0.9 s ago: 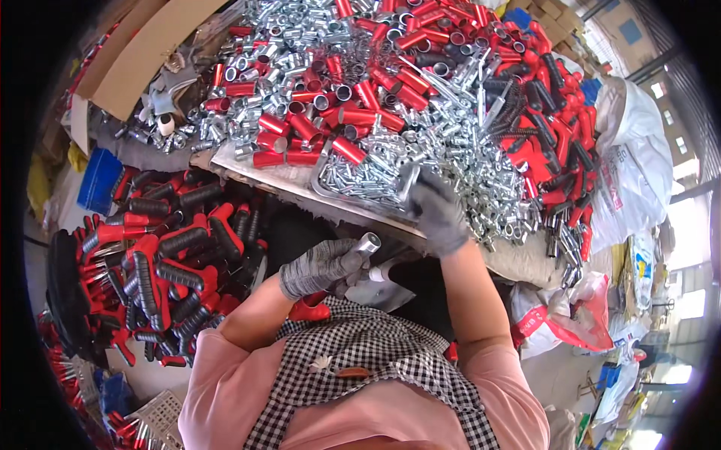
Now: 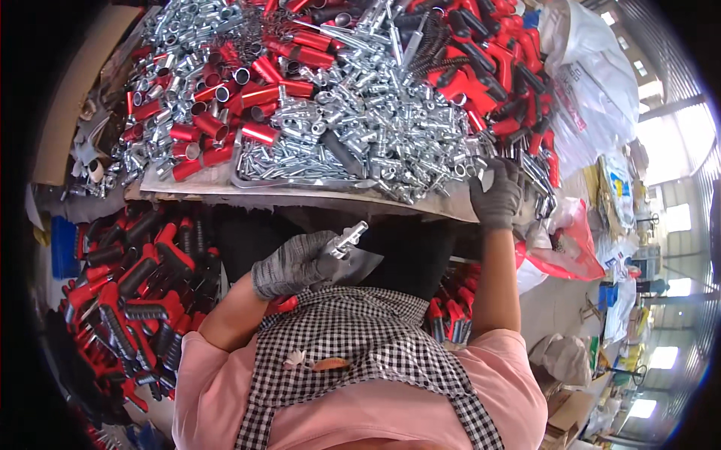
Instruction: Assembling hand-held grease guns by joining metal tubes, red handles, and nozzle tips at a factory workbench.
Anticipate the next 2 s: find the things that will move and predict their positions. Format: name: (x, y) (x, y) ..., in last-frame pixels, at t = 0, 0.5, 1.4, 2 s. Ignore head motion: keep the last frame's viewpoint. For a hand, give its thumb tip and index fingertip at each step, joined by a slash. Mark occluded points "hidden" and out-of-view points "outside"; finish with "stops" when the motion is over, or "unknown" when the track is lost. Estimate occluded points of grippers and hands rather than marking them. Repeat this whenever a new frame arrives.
grease gun body with red handle: (335, 249) (350, 255) (333, 275) (336, 279)
silver nozzle tip: (356, 231) (378, 236) (378, 254) (375, 263)
silver metal collar: (486, 179) (427, 216) (359, 264) (356, 270)
left hand: (339, 265)/(351, 254) (361, 273)/(366, 251) (344, 295)/(346, 271) (351, 297)/(352, 269)
right hand: (467, 182)/(481, 162) (428, 222)/(434, 199) (371, 289)/(354, 213) (364, 287)/(352, 260)

